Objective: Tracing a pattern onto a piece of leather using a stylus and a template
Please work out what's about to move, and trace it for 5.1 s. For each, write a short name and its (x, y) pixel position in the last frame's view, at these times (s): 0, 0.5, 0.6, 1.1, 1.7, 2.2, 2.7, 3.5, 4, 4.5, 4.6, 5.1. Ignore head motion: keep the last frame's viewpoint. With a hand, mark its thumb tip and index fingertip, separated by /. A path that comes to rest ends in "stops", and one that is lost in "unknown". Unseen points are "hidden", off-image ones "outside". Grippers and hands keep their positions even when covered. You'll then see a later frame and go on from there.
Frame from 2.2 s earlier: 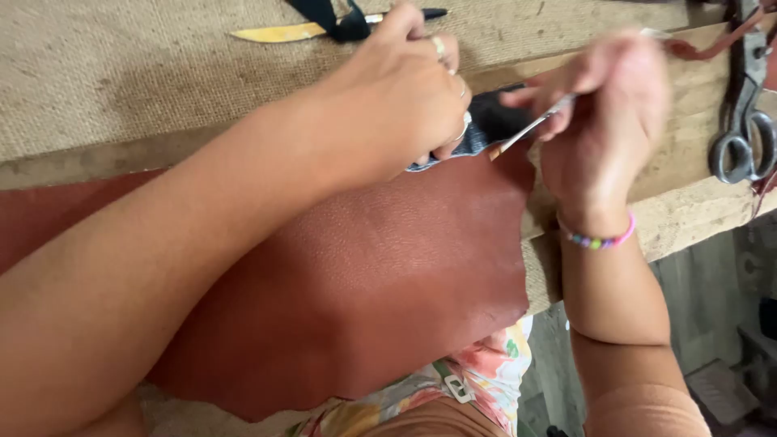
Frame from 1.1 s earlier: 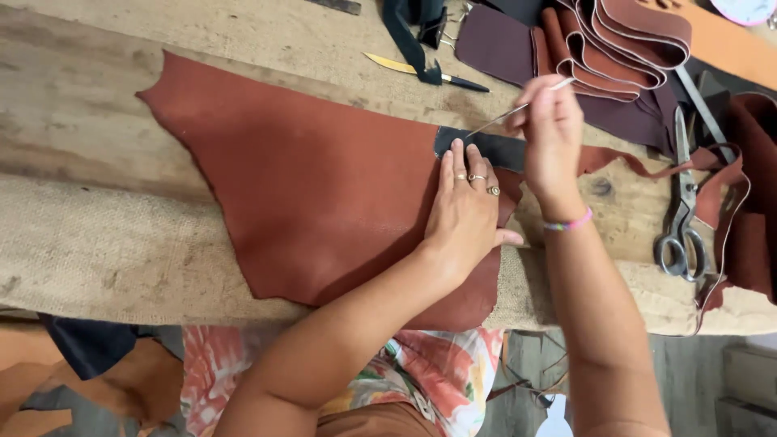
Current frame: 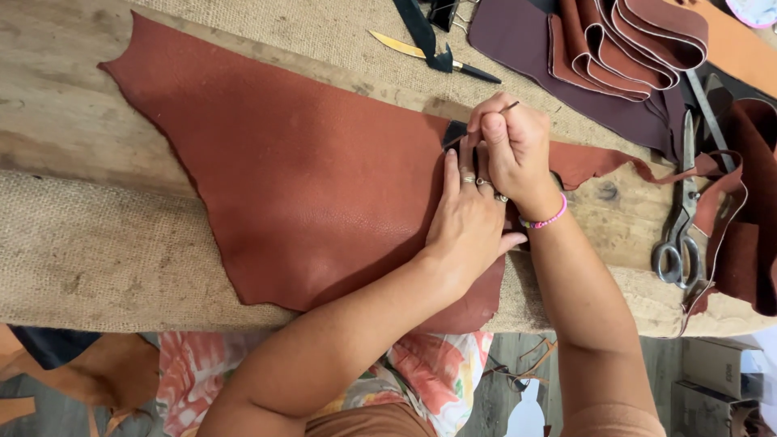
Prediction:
thin silver stylus: (482, 125) (484, 123) (484, 123) (486, 120) (491, 111) (502, 103) (658, 101) (674, 106) (673, 100) (520, 145) (502, 140) (488, 152)
black rounded leather template: (459, 135) (460, 136) (460, 136) (472, 143) (474, 144) (477, 142) (509, 156) (399, 99) (419, 131) (418, 120) (412, 123) (395, 127)
left hand: (528, 241)/(491, 188) (524, 238)/(499, 164) (523, 239)/(499, 162) (523, 241)/(499, 162) (524, 238)/(502, 178) (527, 239)/(499, 181) (499, 181)/(502, 150) (415, 75)/(422, 68) (415, 125)/(411, 119) (411, 156)/(431, 147) (404, 156)/(427, 147) (403, 163)/(412, 151)
right hand: (493, 114)/(470, 127) (496, 112)/(473, 128) (495, 111)/(471, 125) (498, 105)/(474, 121) (503, 97)/(481, 115) (517, 90)/(493, 105) (671, 82)/(667, 105) (693, 89)/(670, 83) (690, 84)/(662, 82) (487, 143)/(478, 128) (473, 150)/(471, 132) (451, 156)/(457, 145)

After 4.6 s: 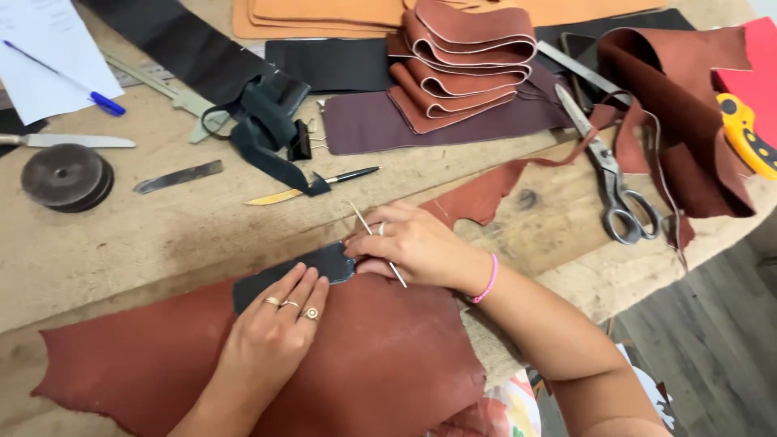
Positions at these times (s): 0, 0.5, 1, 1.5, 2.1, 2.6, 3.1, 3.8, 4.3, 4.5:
thin silver stylus: (379, 244) (374, 259) (365, 261) (381, 244) (379, 261) (369, 266) (358, 279) stops
left hand: (307, 303)/(324, 282) (309, 309)/(313, 292) (305, 300)/(311, 283) (332, 309)/(311, 290) (349, 319)/(330, 297) (332, 306)/(315, 291) (260, 298)/(241, 277) (177, 317)/(143, 334) (282, 311)/(275, 287) (300, 307)/(294, 280)
right hand: (356, 271)/(350, 251) (345, 282)/(346, 268) (337, 290)/(335, 269) (347, 258)/(342, 253) (352, 272)/(347, 273) (345, 290)/(337, 276) (341, 296)/(328, 285) (340, 294)/(315, 284) stops

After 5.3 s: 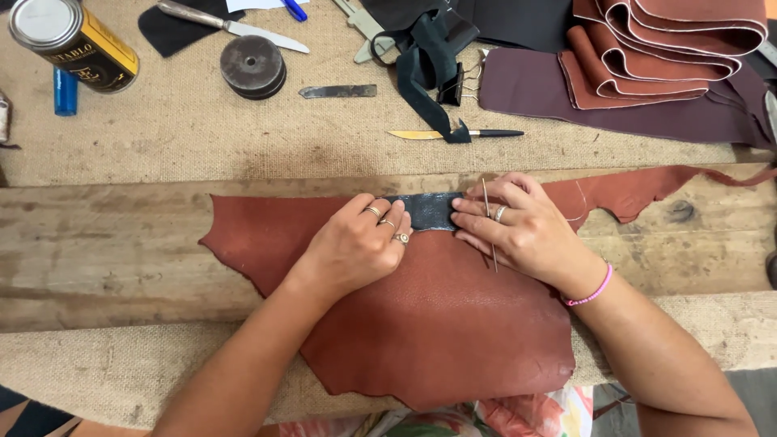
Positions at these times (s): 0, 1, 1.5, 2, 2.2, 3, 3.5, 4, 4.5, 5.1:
thin silver stylus: (489, 225) (484, 229) (484, 227) (486, 224) (486, 217) (484, 220) (484, 222) (483, 222) (481, 220) (508, 205)
black rounded leather template: (419, 211) (412, 211) (401, 208) (401, 204) (401, 201) (403, 201) (401, 203) (402, 203) (401, 202) (405, 214)
left hand: (401, 220)/(406, 216) (386, 221)/(390, 217) (367, 226)/(374, 215) (363, 225)/(373, 211) (366, 228)/(377, 212) (368, 221)/(378, 209) (371, 222)/(377, 208) (371, 222)/(377, 208) (366, 230)/(373, 210) (403, 276)/(414, 226)
right hand: (455, 231)/(457, 221) (457, 228)/(455, 224) (462, 228)/(447, 213) (470, 223)/(451, 211) (475, 215)/(452, 204) (462, 223)/(446, 202) (462, 229)/(444, 206) (462, 228)/(446, 208) (461, 225)/(444, 206) (485, 209)/(467, 190)

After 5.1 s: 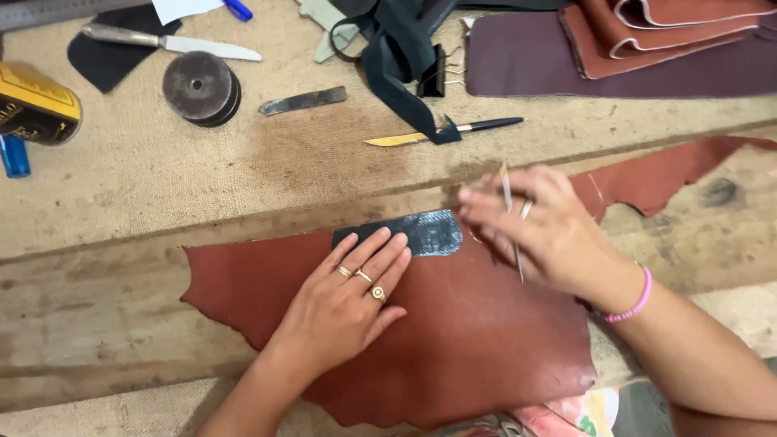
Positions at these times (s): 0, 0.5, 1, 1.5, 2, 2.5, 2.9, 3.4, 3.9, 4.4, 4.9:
thin silver stylus: (512, 222) (536, 212) (595, 194) (510, 193) (512, 209) (486, 221) (484, 223) (486, 225) (488, 230) (491, 237) (496, 251)
left hand: (405, 305)/(409, 253) (433, 314)/(422, 255) (465, 290)/(440, 232) (468, 280)/(444, 223) (471, 286)/(448, 229) (470, 284)/(445, 227) (469, 286)/(444, 227) (469, 286)/(444, 227) (470, 285)/(446, 227) (471, 286)/(445, 225) (475, 291)/(447, 228)
right hand: (486, 227)/(463, 209) (506, 211)/(483, 192) (571, 175)/(529, 180) (491, 202)/(478, 197) (501, 204)/(487, 204) (475, 218)/(467, 215) (474, 222)/(467, 222) (472, 222)/(466, 222) (475, 228)/(473, 231) (477, 236)/(473, 240) (493, 241)/(472, 234)

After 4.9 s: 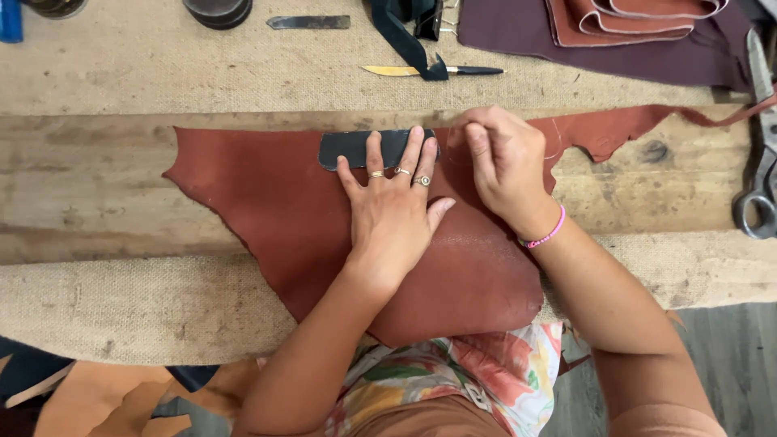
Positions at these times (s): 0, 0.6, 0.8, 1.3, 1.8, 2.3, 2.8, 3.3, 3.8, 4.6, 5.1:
thin silver stylus: (471, 140) (464, 147) (433, 137) (339, 109) (342, 114) (337, 114) (337, 117) (334, 129) (334, 123) (353, 105) (450, 167)
black rounded leather template: (379, 149) (385, 145) (385, 145) (360, 146) (357, 144) (355, 144) (353, 145) (354, 145) (358, 146) (364, 146) (384, 146)
left hand: (447, 203)/(429, 143) (450, 195)/(415, 144) (450, 197)/(417, 145) (447, 205)/(419, 161) (450, 208)/(414, 148) (449, 209)/(412, 148) (449, 209)/(409, 148) (447, 210)/(413, 157) (447, 208)/(414, 160) (445, 207)/(411, 150) (440, 205)/(418, 147)
right hand: (470, 124)/(452, 127) (449, 141)/(447, 139) (455, 116)/(447, 124) (331, 95)/(327, 114) (331, 108)/(335, 128) (326, 101)/(332, 125) (326, 112)/(332, 133) (320, 125)/(326, 141) (321, 117)/(335, 142) (328, 108)/(336, 139) (445, 164)/(429, 157)

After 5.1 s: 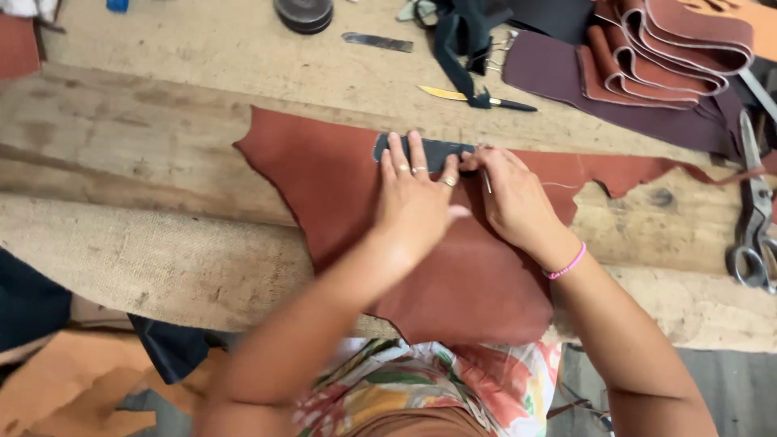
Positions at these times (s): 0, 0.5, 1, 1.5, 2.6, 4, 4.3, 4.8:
thin silver stylus: (486, 177) (494, 177) (498, 174) (461, 173) (394, 172) (421, 199) (485, 158) (412, 162)
black rounded leather template: (427, 153) (454, 162) (431, 163) (407, 160) (380, 156) (428, 168) (424, 167) (408, 165)
left hand: (467, 213)/(454, 160) (441, 163)/(428, 164) (383, 150)/(428, 160) (388, 157)/(424, 161) (400, 164)/(410, 143) (426, 175)/(428, 169) (447, 179)/(427, 164) (438, 153)/(420, 154)
right hand: (481, 174)/(469, 166) (487, 181)/(475, 169) (488, 176)/(483, 174) (448, 167)/(436, 172) (398, 165)/(396, 170) (409, 204)/(436, 222) (467, 153)/(449, 173) (419, 154)/(407, 162)

